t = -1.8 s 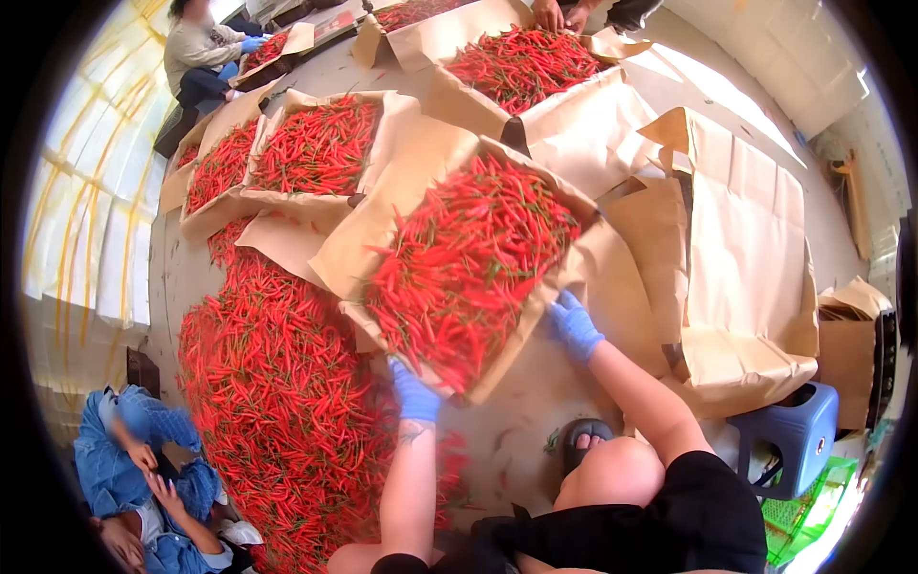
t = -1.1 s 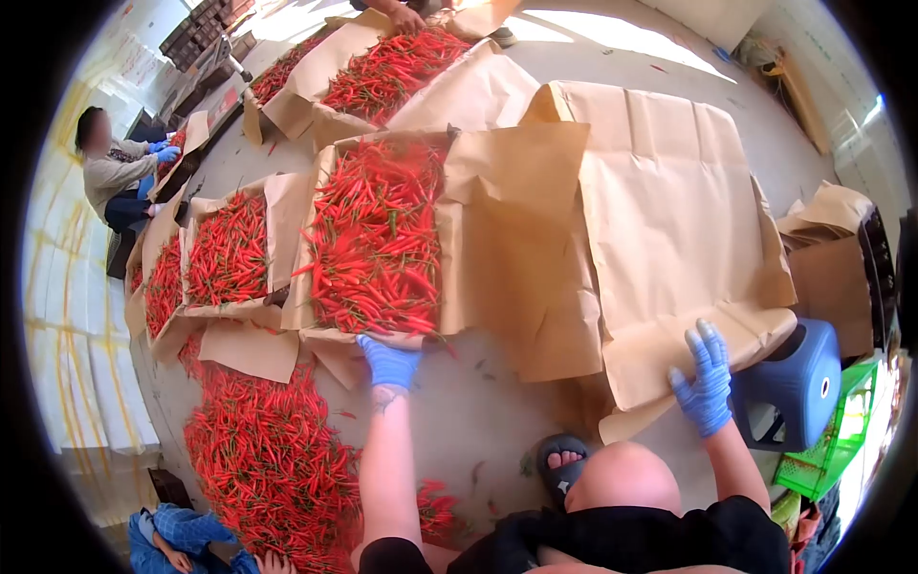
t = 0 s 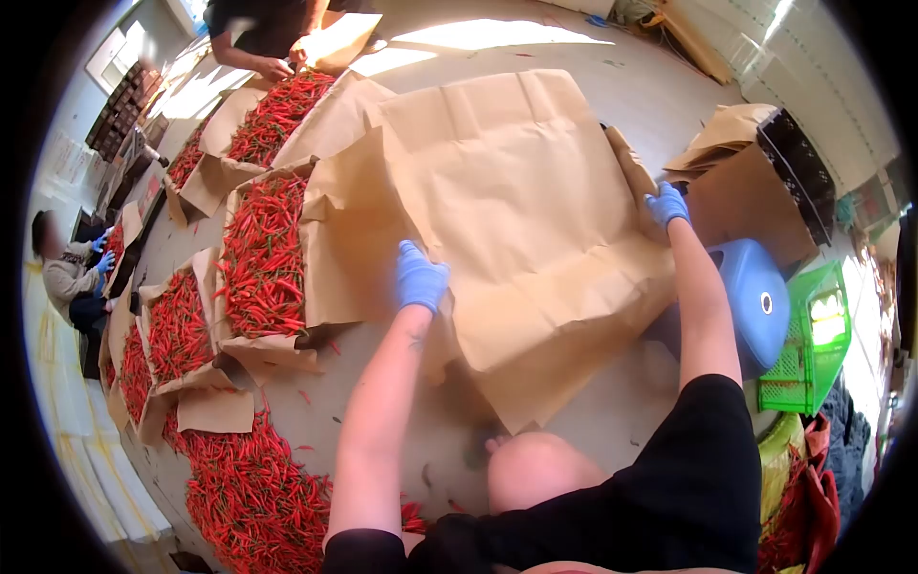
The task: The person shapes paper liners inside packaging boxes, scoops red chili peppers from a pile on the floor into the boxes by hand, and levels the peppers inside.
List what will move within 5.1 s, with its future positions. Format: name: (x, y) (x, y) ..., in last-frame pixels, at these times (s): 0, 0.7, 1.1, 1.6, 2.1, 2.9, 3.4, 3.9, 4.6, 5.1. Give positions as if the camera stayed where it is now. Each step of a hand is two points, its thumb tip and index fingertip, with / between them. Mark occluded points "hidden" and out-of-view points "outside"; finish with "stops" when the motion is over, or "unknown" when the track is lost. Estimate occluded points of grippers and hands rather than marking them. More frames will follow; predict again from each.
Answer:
crate lined with brown paper: (524, 237) (336, 348) (289, 465) (356, 431) (348, 416) (345, 427) (345, 440) (313, 467) (342, 459) (362, 425)
left hand: (442, 266)/(409, 247) (137, 477)/(119, 435) (248, 534)/(224, 512) (314, 491)/(296, 479) (316, 481)/(313, 481) (289, 499)/(289, 499) (293, 489)/(299, 491) (359, 509)/(321, 485) (417, 492)/(400, 461) (365, 432)/(349, 414)
right hand: (649, 198)/(661, 189) (595, 7)/outside (280, 329)/(282, 305) (376, 340)/(377, 320) (384, 332)/(362, 304) (357, 323)/(361, 303) (361, 348)/(358, 324) (217, 354)/(198, 313) (291, 408)/(266, 398) (360, 414)/(355, 399)

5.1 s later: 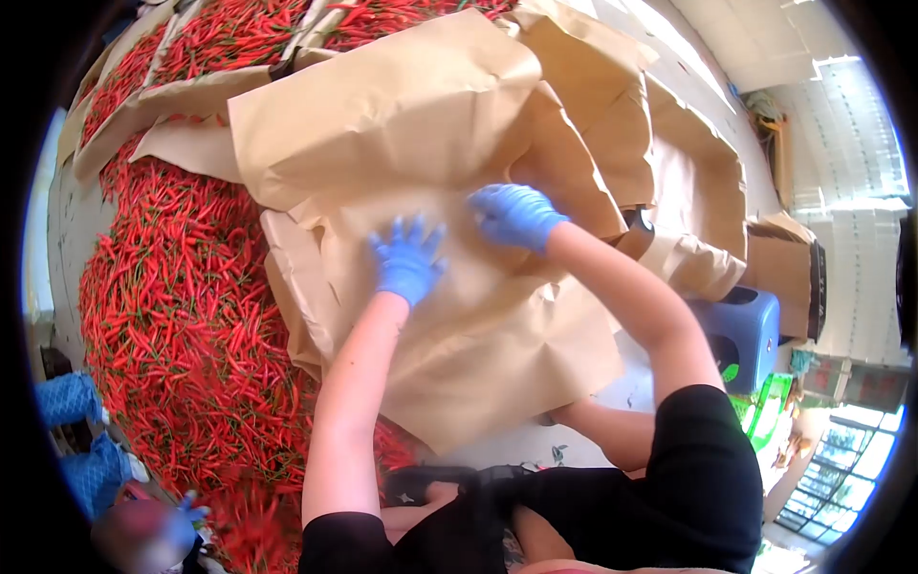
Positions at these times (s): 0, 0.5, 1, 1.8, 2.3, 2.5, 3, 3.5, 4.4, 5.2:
crate lined with brown paper: (438, 244) (441, 238) (442, 237) (430, 240) (427, 236) (417, 242) stops
bunch of red chilies: hidden hidden hidden hidden hidden hidden hidden (270, 435) (266, 448) (246, 474)
left hand: (439, 253)/(430, 221) (426, 279)/(421, 243) (423, 276)/(419, 243) (428, 277)/(422, 242) (392, 251)/(374, 202) (394, 246)/(374, 198) (191, 467)/(182, 459) (225, 497)/(229, 503) (233, 492)/(251, 473) (220, 522)/(221, 495)
right hand: (479, 222)/(474, 204) (488, 307)/(476, 283) (540, 167)/(543, 134) (523, 172)/(513, 167) (466, 209)/(475, 161) (474, 201)/(475, 163) (264, 382)/(258, 351) (255, 306)/(262, 268) (218, 405)/(227, 409) (216, 439)/(211, 440)

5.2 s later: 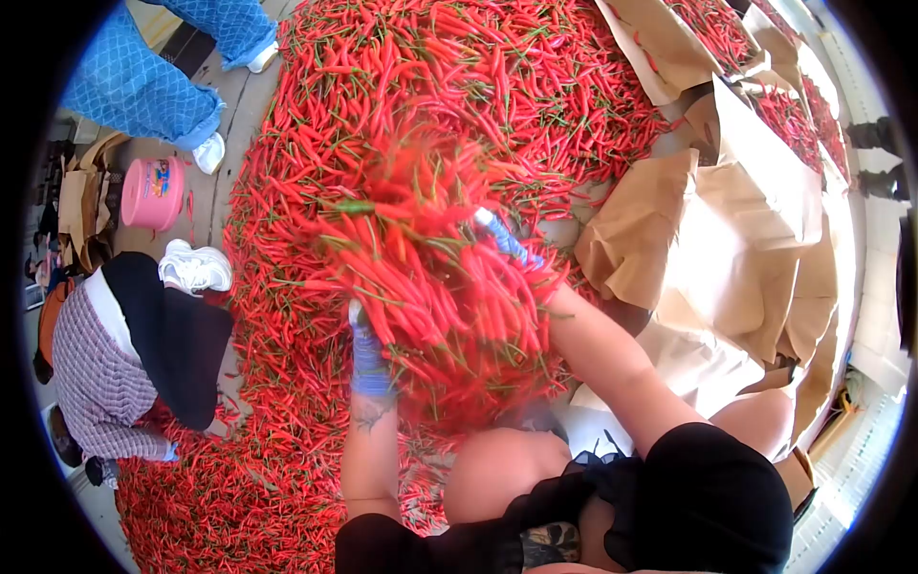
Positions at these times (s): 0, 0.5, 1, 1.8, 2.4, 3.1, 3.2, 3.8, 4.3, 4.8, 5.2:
bunch of red chilies: (438, 280) (448, 254) (674, 202) (712, 259) stops
left hand: (351, 296)/(378, 269) (336, 272)/(376, 225) (719, 166)/(714, 115) (694, 254)/(694, 241) (670, 268)/(668, 262) (692, 300)/(692, 298) (696, 302)/(693, 299) (689, 295)/(684, 290) (706, 295)/(697, 287) (620, 346)/(612, 337) (568, 413)/(575, 386)
right hand: (476, 222)/(443, 215) (501, 192)/(470, 192) (718, 142)/(650, 126) (762, 283)/(759, 275) (722, 303)/(717, 301) (714, 302)/(709, 289) (713, 301)/(709, 292) (725, 293)/(721, 288) (748, 260)/(746, 257) (750, 218)/(752, 218) (684, 356)/(675, 346)

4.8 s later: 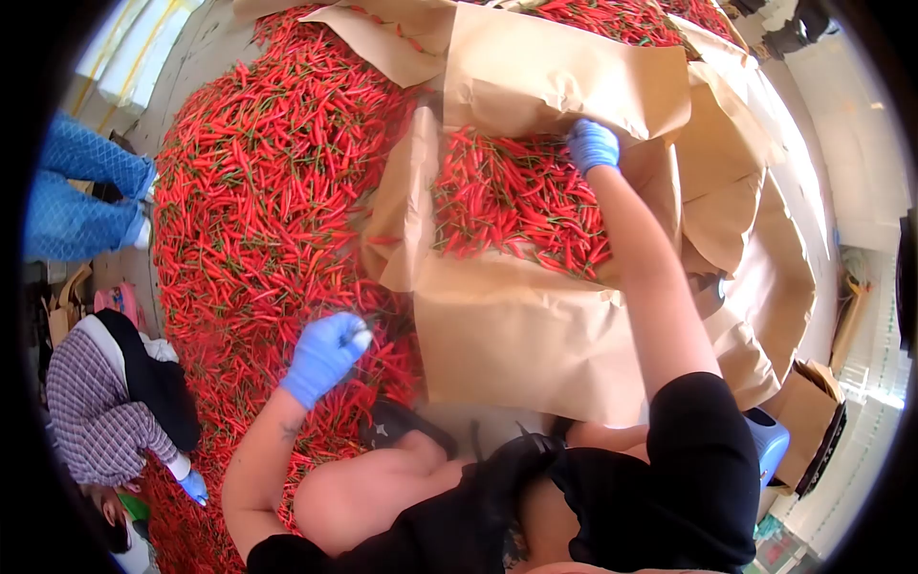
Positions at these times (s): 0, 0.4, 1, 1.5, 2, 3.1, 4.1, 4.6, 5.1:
bunch of red chilies: hidden hidden hidden (315, 384) (308, 372) (280, 387) (561, 205) stops
left hand: (363, 337)/(357, 331) (379, 411)/(389, 385) (314, 393)/(311, 377) (262, 417)/(269, 411) (255, 399)/(271, 384) (255, 410)/(272, 392) (474, 203)/(470, 172) (514, 245)/(525, 208) (518, 275)/(530, 262)
right hand: (569, 134)/(576, 133) (441, 330)/(426, 322) (513, 245)/(495, 219) (342, 318)/(371, 288) (334, 300)/(337, 311) (260, 320)/(261, 331) (640, 179)/(635, 169) (542, 272)/(543, 232) (605, 182)/(600, 171)

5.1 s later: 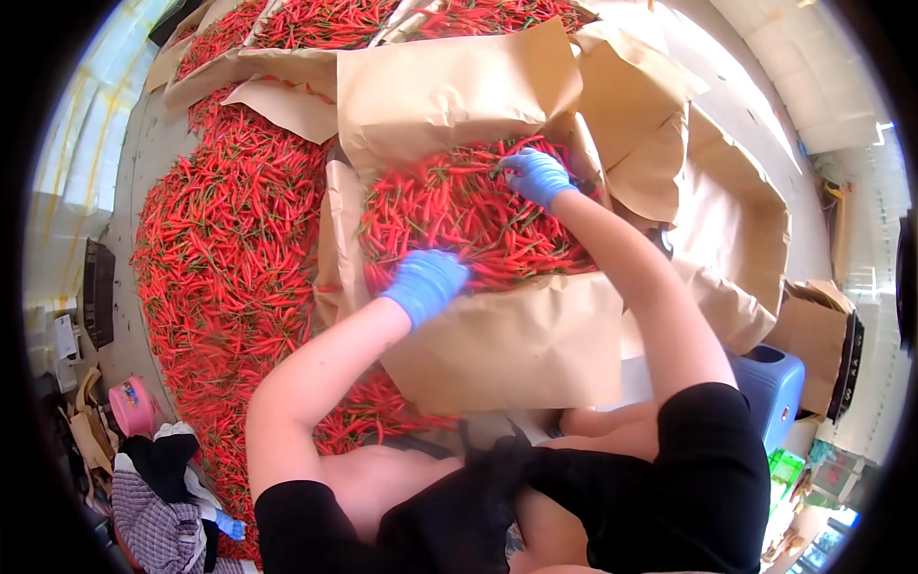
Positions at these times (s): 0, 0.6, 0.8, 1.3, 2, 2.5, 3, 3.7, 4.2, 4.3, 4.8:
left hand: (448, 288)/(459, 272) (420, 270)/(425, 258) (411, 250)/(414, 237) (335, 196)/(336, 187) (433, 229)/(432, 204) (386, 219)/(372, 186) (419, 290)/(412, 275) (386, 213)/(381, 203) (353, 197)/(350, 192) (337, 212)/(336, 208) (386, 397)/(395, 373)
right hand: (514, 174)/(508, 165) (520, 324)/(508, 316) (530, 260)/(519, 255) (526, 206)/(521, 198) (527, 248)/(514, 221) (472, 255)/(463, 216) (495, 198)/(495, 182) (421, 193)/(420, 191) (420, 166)/(421, 166) (420, 162)/(419, 165) (396, 236)/(398, 245)

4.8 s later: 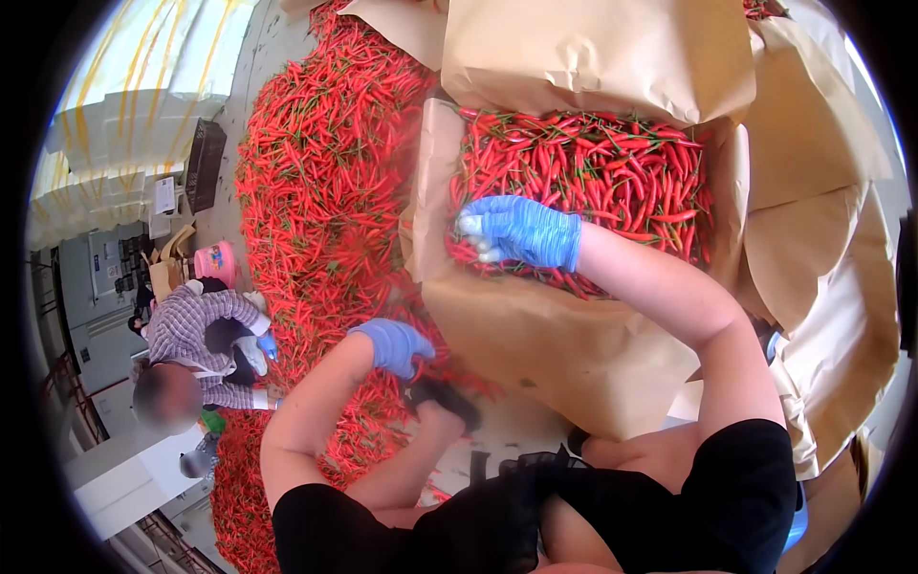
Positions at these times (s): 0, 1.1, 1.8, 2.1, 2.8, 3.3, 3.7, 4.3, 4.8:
left hand: (419, 361)/(439, 340) (481, 149)/(478, 143) (461, 135)/(458, 134) (416, 319)/(425, 309) (491, 192)/(480, 167) (509, 232)/(507, 197) (509, 240)/(508, 201) (566, 196)/(559, 167) (599, 145)/(589, 120)
right hand: (463, 222)/(464, 231) (509, 340)/(504, 331) (507, 337)/(503, 331) (519, 367)/(520, 360) (586, 175)/(598, 136) (534, 267)/(525, 248) (607, 139)/(591, 126) (626, 117)/(624, 111) (599, 118)/(590, 119)

